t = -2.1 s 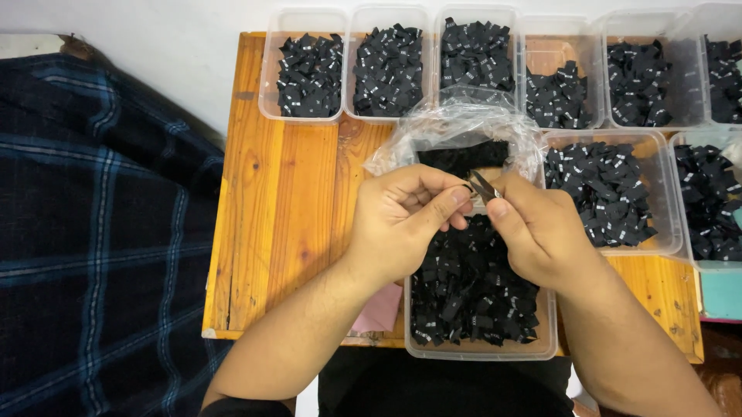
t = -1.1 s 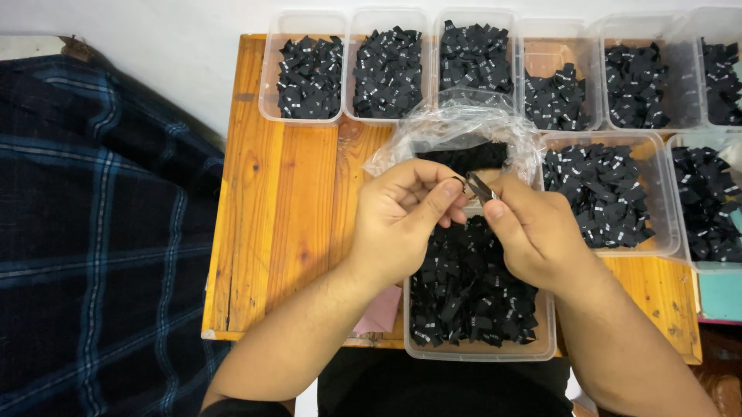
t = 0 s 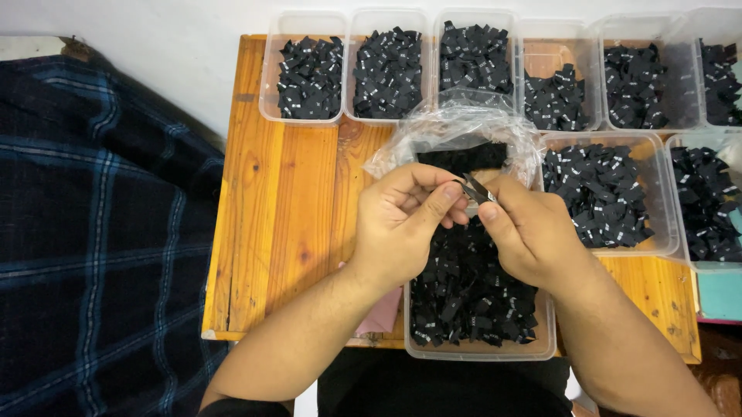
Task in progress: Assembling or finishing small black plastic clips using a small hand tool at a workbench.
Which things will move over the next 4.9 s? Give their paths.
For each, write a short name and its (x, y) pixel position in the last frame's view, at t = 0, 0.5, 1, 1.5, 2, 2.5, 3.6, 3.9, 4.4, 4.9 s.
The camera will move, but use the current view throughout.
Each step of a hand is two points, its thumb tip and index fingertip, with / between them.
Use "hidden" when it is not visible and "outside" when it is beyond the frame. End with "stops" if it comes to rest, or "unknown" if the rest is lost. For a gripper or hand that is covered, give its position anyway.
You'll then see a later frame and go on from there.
black thread snips: (483, 197) (480, 199) (482, 199) (486, 199) (484, 203) (494, 189) (519, 192) (606, 160) outside outside
small black fabric label: (459, 181) (459, 184) (461, 185) (461, 187) (463, 192) (467, 189) (475, 194) (543, 159) hidden hidden
left hand: (455, 184)/(461, 182) (459, 187)/(462, 183) (459, 190)/(463, 185) (460, 191)/(465, 182) (463, 197)/(466, 187) (463, 191)/(468, 185) (469, 199)/(478, 184) (449, 181)/(463, 166) (453, 188)/(463, 170) (441, 172)/(441, 193)
right hand: (482, 194)/(473, 205) (479, 197)/(471, 208) (488, 203)/(478, 215) (489, 200)/(480, 208) (488, 206)/(482, 213) (500, 189)/(482, 203) (488, 195)/(490, 186) (557, 158)/(562, 147) outside outside

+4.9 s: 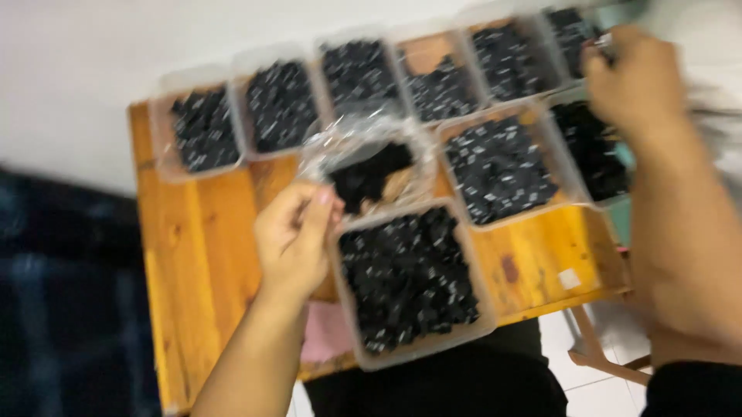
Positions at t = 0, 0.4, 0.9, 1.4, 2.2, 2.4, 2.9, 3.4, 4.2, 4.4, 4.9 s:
black thread snips: (605, 46) (459, 185) (456, 228) (452, 229) (408, 193) (419, 182) (415, 186) (411, 180) (421, 178) (419, 180) (406, 168)
small black fabric label: hidden hidden hidden hidden (353, 196) (353, 193) (368, 195) (360, 187) (374, 181) (373, 183) (361, 181)
left hand: (324, 192)/(335, 210) (363, 227)/(375, 223) (359, 229)/(370, 232) (350, 219)/(363, 222) (347, 201)/(341, 189) (350, 201)/(336, 177) (362, 205)/(354, 180) (373, 198)/(361, 172) (373, 186)/(369, 169) (370, 185)/(367, 170) (357, 185)/(359, 175)
right hand: (588, 48)/(606, 59) (448, 188)/(435, 188) (458, 236)/(427, 221) (454, 234)/(435, 225) (376, 184)/(361, 170) (384, 176)/(373, 165) (384, 184)/(380, 184) (383, 176)/(380, 178) (389, 171)/(388, 173) (386, 173)/(385, 174) (406, 165)/(401, 176)

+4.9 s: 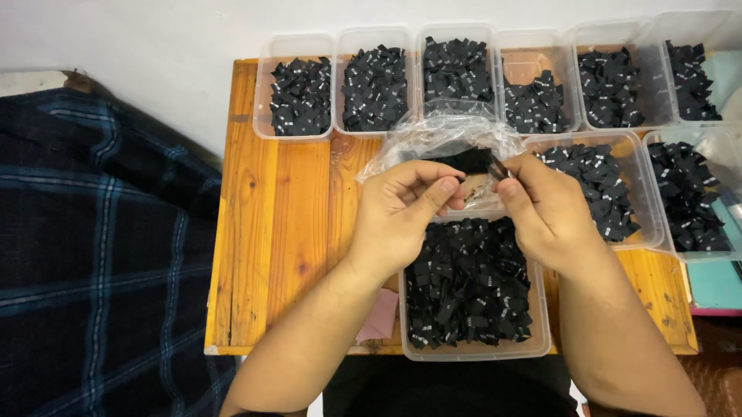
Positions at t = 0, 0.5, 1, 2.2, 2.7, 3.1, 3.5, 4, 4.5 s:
black thread snips: (504, 176) (504, 185) (495, 191) (493, 199) (492, 200) (494, 175) (486, 195) (481, 195) (478, 194)
small black fabric label: (460, 178) (461, 183) (463, 188) (463, 194) (463, 192) (449, 177) stops
left hand: (455, 181)/(459, 173) (456, 185)/(461, 177) (458, 188)/(463, 181) (459, 194)/(465, 188) (457, 193)/(464, 187) (450, 184)/(451, 172) (449, 184)/(452, 178) stops
right hand: (507, 173)/(494, 183) (495, 174)/(487, 179) (484, 188)/(482, 186) (474, 194)/(472, 191) (470, 193)/(471, 193) (502, 175)/(492, 193) (479, 189)/(476, 199) (471, 189)/(467, 199) (471, 189)/(467, 202)

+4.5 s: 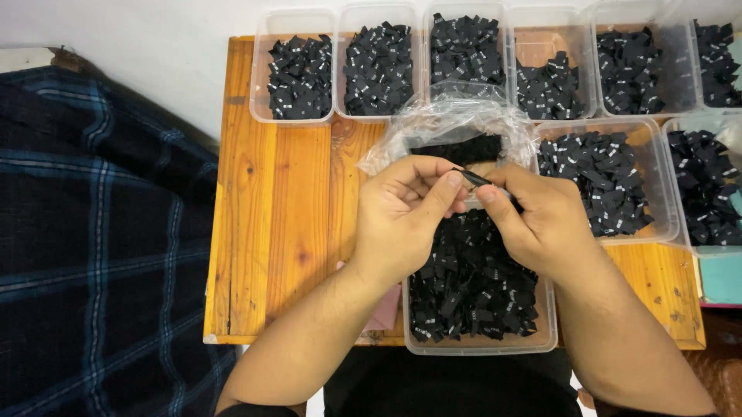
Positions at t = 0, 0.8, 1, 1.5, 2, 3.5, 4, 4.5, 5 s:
black thread snips: (489, 185) (471, 183) (477, 181) (488, 176) (501, 184) (523, 190) (539, 185) stops
small black fabric label: (458, 169) (454, 170) (455, 169) (440, 158) (432, 152) (480, 193) (482, 190) (486, 193) (486, 194)
left hand: (457, 173)/(460, 169) (452, 174)/(458, 175) (452, 172)/(457, 172) (440, 167)/(440, 142) (433, 157)/(434, 146) (479, 202)/(484, 186) stops
right hand: (483, 180)/(476, 193) (484, 181)/(480, 211) (487, 178)/(485, 212) (493, 184)/(493, 167) (485, 186)/(477, 158) (488, 201)/(497, 208) (499, 194)/(496, 187) (498, 190)/(501, 193) (500, 188)/(501, 193)

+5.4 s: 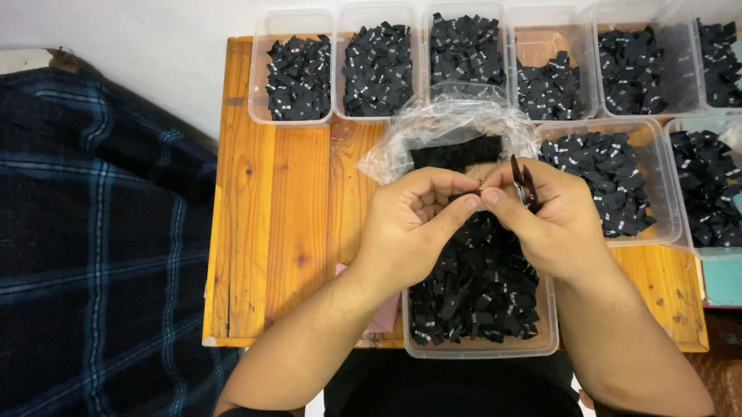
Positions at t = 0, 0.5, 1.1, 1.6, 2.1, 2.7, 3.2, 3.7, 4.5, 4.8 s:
black thread snips: (524, 185) (527, 183) (528, 181) (515, 190) (513, 199) (512, 211) stops
small black fabric label: (477, 192) (475, 194) (483, 196) (462, 185) (461, 187) (469, 197) (473, 206) (474, 207) (468, 203) (470, 201)
left hand: (476, 201)/(476, 189) (480, 201)/(480, 185) (482, 200)/(482, 189) (463, 197)/(465, 184) (464, 199)/(458, 180) (469, 207)/(467, 186) (473, 216)/(477, 198) (473, 217)/(475, 198) (469, 213)/(466, 197) (469, 210)/(471, 199)
right hand: (486, 189)/(489, 201) (492, 188)/(495, 203) (496, 191)/(493, 199) (507, 195)/(496, 161) (495, 201)/(495, 178) (500, 227)/(492, 189) (500, 231)/(488, 197) (497, 228)/(489, 198) (501, 223)/(490, 198) (502, 222)/(490, 196)

